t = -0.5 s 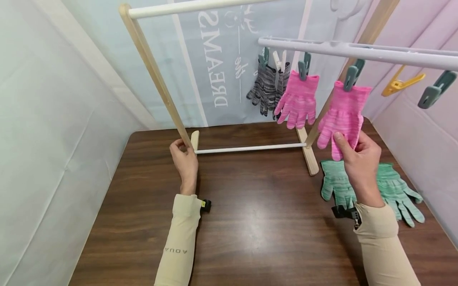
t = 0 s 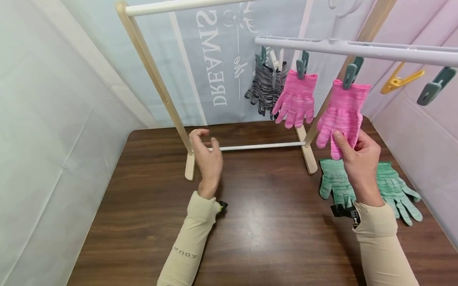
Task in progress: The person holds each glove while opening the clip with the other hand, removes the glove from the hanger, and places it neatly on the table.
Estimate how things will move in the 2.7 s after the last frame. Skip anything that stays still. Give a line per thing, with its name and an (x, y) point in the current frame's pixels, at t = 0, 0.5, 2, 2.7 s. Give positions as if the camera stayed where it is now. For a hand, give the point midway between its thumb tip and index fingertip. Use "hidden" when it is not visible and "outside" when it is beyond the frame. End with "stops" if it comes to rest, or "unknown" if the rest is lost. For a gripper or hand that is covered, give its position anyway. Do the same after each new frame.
pink knit glove: (343, 116) (344, 117) (343, 125) (337, 125)
left hand: (213, 135) (295, 110) (360, 70) (362, 68)
right hand: (343, 130) (344, 130) (340, 137) (335, 138)

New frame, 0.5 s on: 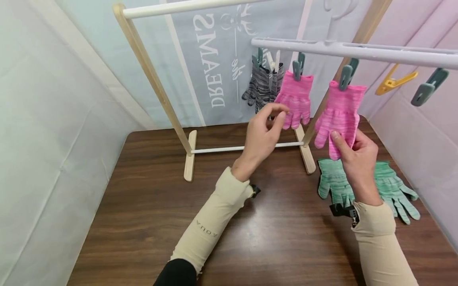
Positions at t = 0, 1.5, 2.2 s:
pink knit glove: (340, 118) (339, 126) (333, 126)
left hand: (291, 111) (355, 71) (357, 69)
right hand: (340, 131) (337, 138) (331, 139)

